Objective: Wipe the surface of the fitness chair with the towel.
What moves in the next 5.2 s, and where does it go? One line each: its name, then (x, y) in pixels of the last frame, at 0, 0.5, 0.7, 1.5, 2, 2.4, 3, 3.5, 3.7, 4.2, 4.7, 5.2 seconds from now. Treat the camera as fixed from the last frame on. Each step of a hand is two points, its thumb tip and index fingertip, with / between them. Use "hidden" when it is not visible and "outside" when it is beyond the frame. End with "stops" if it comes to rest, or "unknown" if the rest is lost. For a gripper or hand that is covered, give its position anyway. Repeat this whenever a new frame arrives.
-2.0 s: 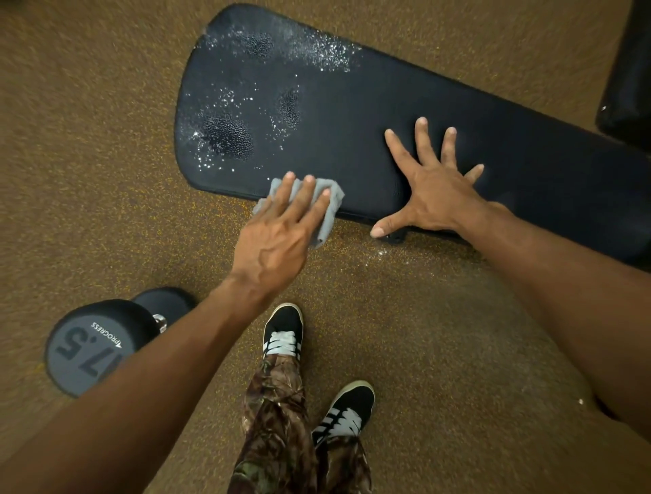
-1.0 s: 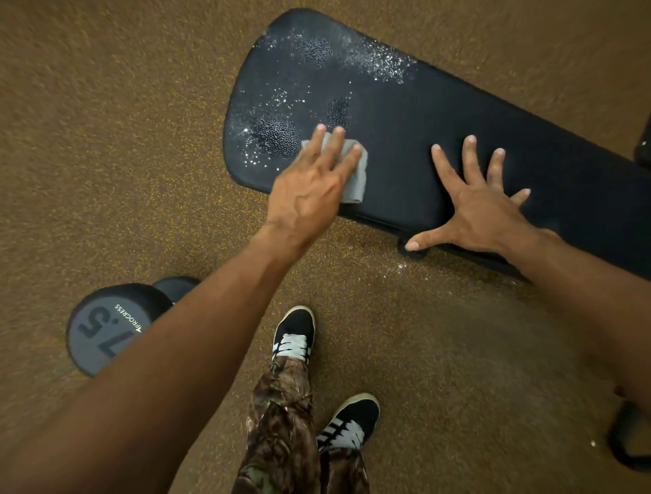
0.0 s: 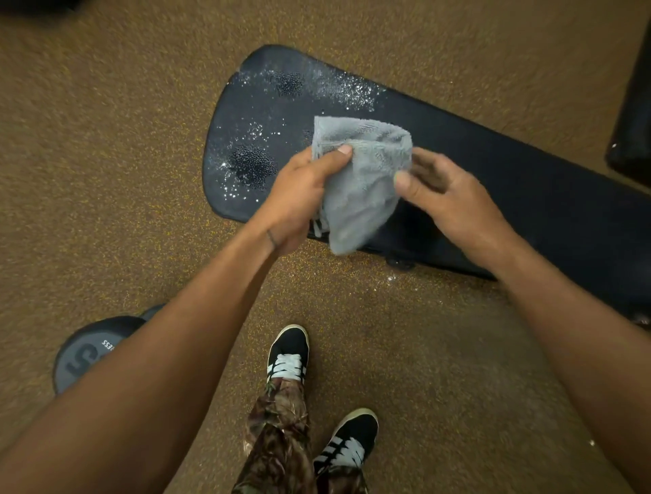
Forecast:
gray towel: (360, 178) (371, 194) (366, 197) (361, 188) (383, 187) (362, 176) (377, 108) (366, 83) (379, 93) (367, 82) (355, 72) (341, 65)
left hand: (347, 155)/(362, 155) (355, 183)/(341, 133) (353, 190)/(347, 172) (338, 176)/(321, 159) (341, 163)/(323, 159) (317, 149)/(325, 140) (325, 167)/(318, 137) (327, 165)/(314, 126) stops
right hand: (390, 179)/(403, 151) (393, 159)/(385, 158) (382, 166)/(382, 164) (357, 210)/(409, 188) (404, 163)/(386, 145) (378, 167)/(392, 163) (337, 132)/(364, 95) (346, 101)/(353, 74) (379, 125)/(370, 93) (365, 101)/(359, 73) (348, 79)/(344, 70) (332, 71)/(332, 51)

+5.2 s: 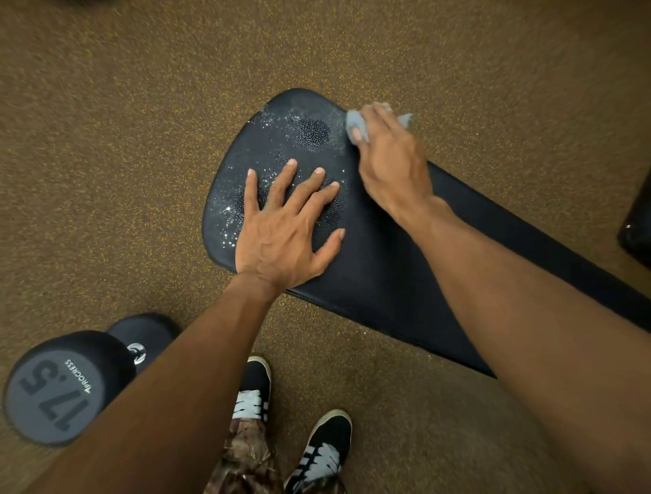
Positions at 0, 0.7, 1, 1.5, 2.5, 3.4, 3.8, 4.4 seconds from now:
gray towel: (372, 124) (358, 166) (359, 132) (370, 156) (343, 199) (349, 237) (321, 260) (337, 236)
left hand: (340, 229)/(329, 184) (338, 230)/(314, 191) (336, 229)/(312, 180) (321, 228)/(307, 180) (269, 209)/(295, 188) (271, 222)/(293, 191) (264, 207)/(294, 186) (346, 221)/(355, 211)
right hand: (362, 131)/(366, 107) (359, 196)/(347, 166) (348, 142)/(349, 119) (362, 155)/(367, 130) (344, 213)/(337, 187) (349, 259)/(340, 231) (311, 284)/(316, 245) (377, 233)/(388, 226)

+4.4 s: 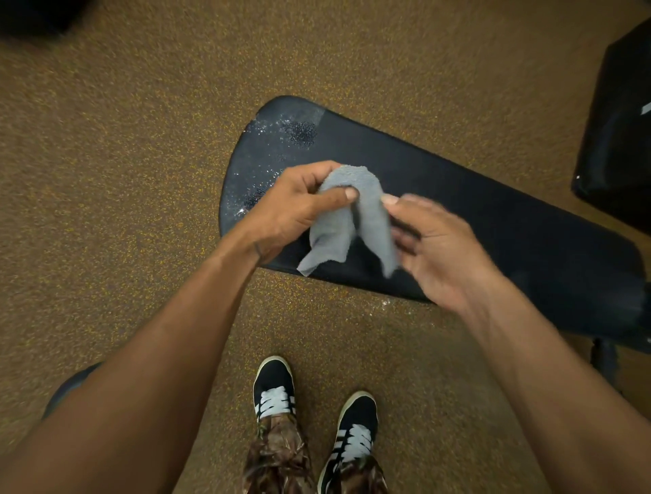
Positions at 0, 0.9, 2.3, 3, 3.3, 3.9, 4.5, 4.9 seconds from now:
gray towel: (348, 212) (357, 217) (360, 211) (358, 185) (370, 179) (326, 153) (328, 114) (305, 110)
left hand: (354, 197)/(359, 188) (372, 230)/(361, 230) (297, 195)/(298, 192) (292, 142)/(280, 158) (355, 193)/(363, 159) (312, 217)/(302, 200) (322, 219)/(310, 187) (323, 220)/(311, 189)
right hand: (382, 201)/(387, 198) (377, 185)/(373, 192) (432, 214)/(428, 199) (423, 167)/(410, 165) (343, 165)/(346, 157) (318, 186)/(322, 127) (333, 119)/(334, 94) (303, 128)/(299, 96)

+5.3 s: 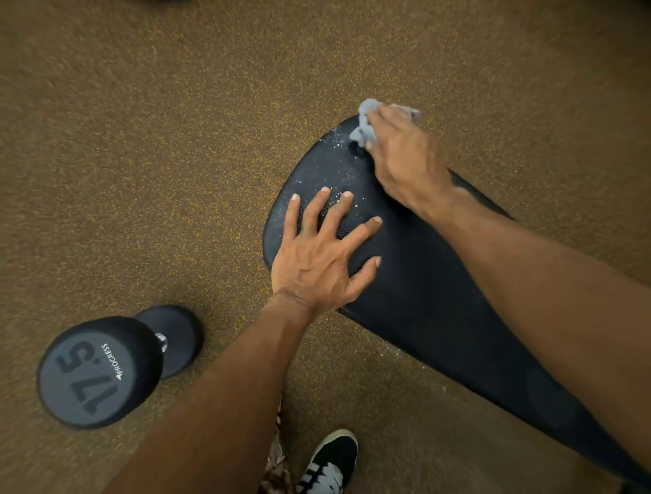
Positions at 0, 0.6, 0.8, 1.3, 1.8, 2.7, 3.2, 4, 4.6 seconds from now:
gray towel: (377, 123) (384, 142) (396, 136) (385, 136) (371, 136) (368, 151) (382, 184) (357, 188) (370, 221)
left hand: (373, 258)/(370, 220) (374, 259)/(370, 221) (374, 259)/(368, 220) (373, 258)/(369, 220) (374, 259)/(368, 220) (372, 260)/(368, 221) (371, 262)/(363, 227) (356, 258)/(344, 237) (390, 182)/(399, 184)
right hand: (377, 138)/(374, 113) (392, 165)/(381, 147) (407, 149)/(401, 123) (390, 153)/(387, 124) (377, 150)/(365, 132) (384, 166)/(366, 152) (404, 206)/(380, 187) (361, 214)/(350, 194) (386, 227)/(402, 190)

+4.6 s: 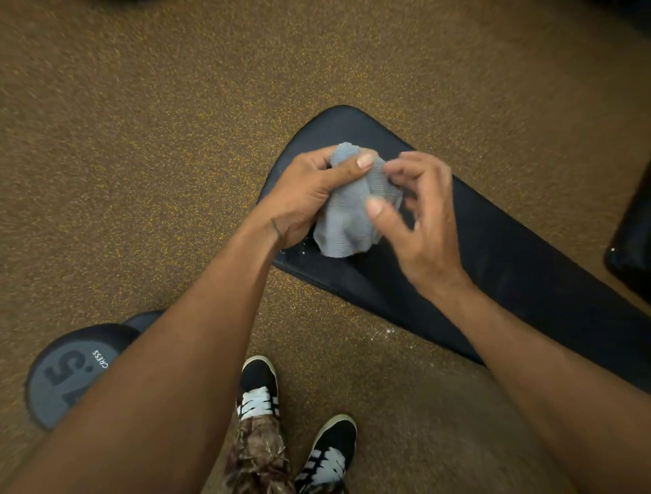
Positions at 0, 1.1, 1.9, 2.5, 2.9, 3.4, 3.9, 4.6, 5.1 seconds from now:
gray towel: (352, 202) (304, 162) (299, 152) (299, 184) (303, 184) (300, 202) (295, 191) (299, 219) (294, 232)
left hand: (367, 163)/(376, 165) (329, 179)/(300, 144) (312, 167)/(304, 135) (299, 202)/(316, 179) (307, 202)/(312, 172) (295, 216)/(308, 201) (286, 202)/(298, 180) (300, 233)/(306, 222) (296, 248)/(307, 231)
right hand: (367, 201)/(379, 169) (413, 211)/(432, 183) (346, 202)/(366, 162) (374, 194)/(385, 165) (365, 215)/(387, 174) (367, 220)/(388, 179) stops

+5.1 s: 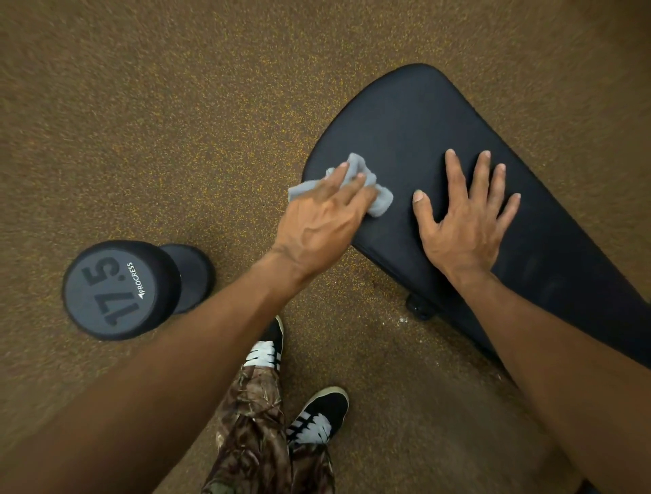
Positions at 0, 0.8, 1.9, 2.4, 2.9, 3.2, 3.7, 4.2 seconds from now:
gray towel: (348, 186) (335, 161) (332, 166) (330, 152) (334, 158) (353, 237) (386, 219) (482, 236)
left hand: (347, 201)/(360, 189) (336, 172)/(342, 165) (338, 185)/(349, 174) (330, 166)/(339, 152) (338, 174)/(345, 162) (351, 221)/(355, 218) (383, 172)/(400, 185) (354, 190)/(356, 190)
right hand: (422, 193)/(457, 153) (422, 195)/(457, 155) (395, 208)/(416, 170) (396, 210)/(417, 171) (395, 210)/(415, 171) (418, 204)/(419, 179) (387, 228)/(381, 215) (514, 211)/(507, 198)

